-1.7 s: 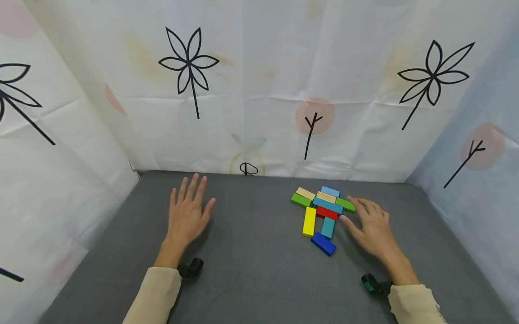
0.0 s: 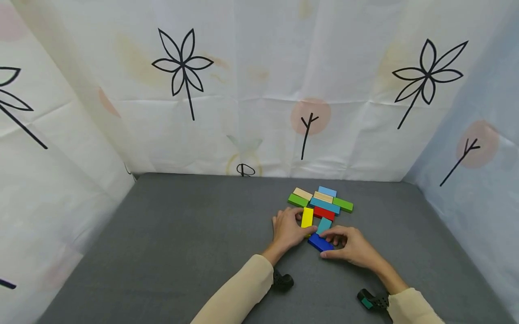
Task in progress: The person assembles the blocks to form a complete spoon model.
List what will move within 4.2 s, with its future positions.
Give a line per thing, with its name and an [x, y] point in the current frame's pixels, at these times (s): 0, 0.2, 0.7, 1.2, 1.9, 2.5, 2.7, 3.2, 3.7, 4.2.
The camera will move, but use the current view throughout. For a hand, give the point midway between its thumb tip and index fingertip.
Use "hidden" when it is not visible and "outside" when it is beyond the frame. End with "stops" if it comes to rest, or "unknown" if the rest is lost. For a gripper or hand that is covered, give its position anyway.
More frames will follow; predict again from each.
yellow block: [307, 221] [306, 219] [303, 217] [270, 217] [265, 229] [268, 234] stops
dark blue block: [321, 244] [321, 244] [320, 245] [317, 233] [291, 214] [279, 210] [276, 209] [270, 211] stops
left hand: [310, 220] [308, 219] [303, 218] [271, 219] [266, 231] [267, 229] [266, 232] stops
right hand: [320, 247] [321, 248] [318, 248] [314, 237] [289, 217] [276, 212] [273, 211] [268, 212] stops

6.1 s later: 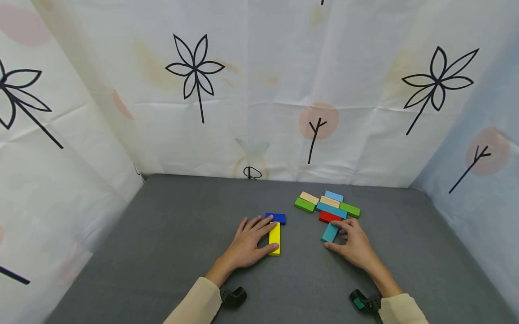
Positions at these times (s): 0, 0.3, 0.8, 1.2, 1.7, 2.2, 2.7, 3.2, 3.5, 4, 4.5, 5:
yellow block: [275, 238] [274, 238] [274, 238] [275, 238] [274, 238] [274, 237] [274, 237] [274, 236] [274, 236] [274, 233] [275, 229] [275, 227]
short teal block: [330, 233] [328, 235] [311, 239] [292, 252] [277, 267] [275, 267] [274, 267] [273, 267] [273, 266] [274, 263] [274, 256] [274, 256]
right hand: [329, 236] [326, 238] [308, 242] [290, 253] [273, 268] [271, 269] [271, 270] [272, 269] [271, 270] [272, 266] [271, 259] [271, 258]

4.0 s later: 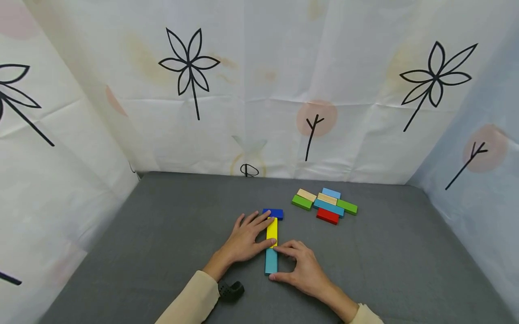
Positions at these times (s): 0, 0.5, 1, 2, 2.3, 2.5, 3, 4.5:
green block: [302, 202] [302, 202] [302, 202] [299, 202] [302, 207] [303, 212] [302, 215] [280, 272]
right hand: [269, 265] [268, 258] [268, 256] [300, 211] [300, 216] [301, 218] [300, 215] [275, 272]

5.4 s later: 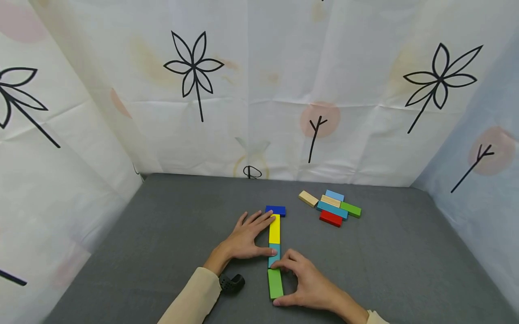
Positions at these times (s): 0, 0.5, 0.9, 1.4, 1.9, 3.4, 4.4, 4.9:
right hand: [270, 286] [267, 289] [266, 288] [265, 288] [266, 286] [332, 231] [325, 227] [324, 228]

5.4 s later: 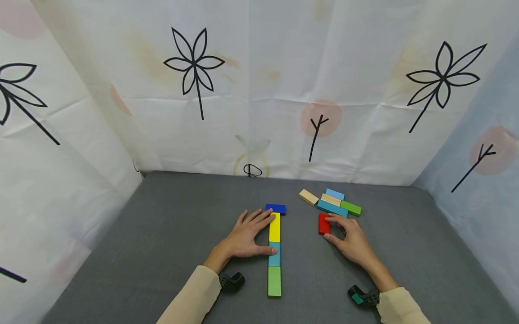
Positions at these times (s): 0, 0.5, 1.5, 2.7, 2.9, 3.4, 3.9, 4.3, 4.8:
long teal block: [332, 208] [332, 208] [337, 215] [302, 192] [287, 192] [276, 201] [276, 201] stops
right hand: [325, 228] [336, 221] [340, 217] [304, 194] [289, 194] [279, 200] [280, 200] [280, 200] [298, 202]

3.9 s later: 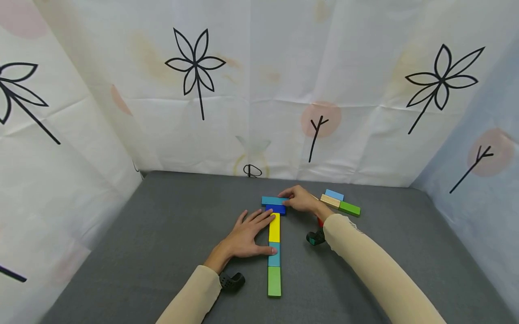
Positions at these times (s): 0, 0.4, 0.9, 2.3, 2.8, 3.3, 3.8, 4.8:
red block: [320, 222] [320, 222] [320, 222] [294, 195] [268, 189] [266, 189] stops
right hand: [280, 200] [280, 200] [298, 202] [294, 196] [267, 189] [264, 188] stops

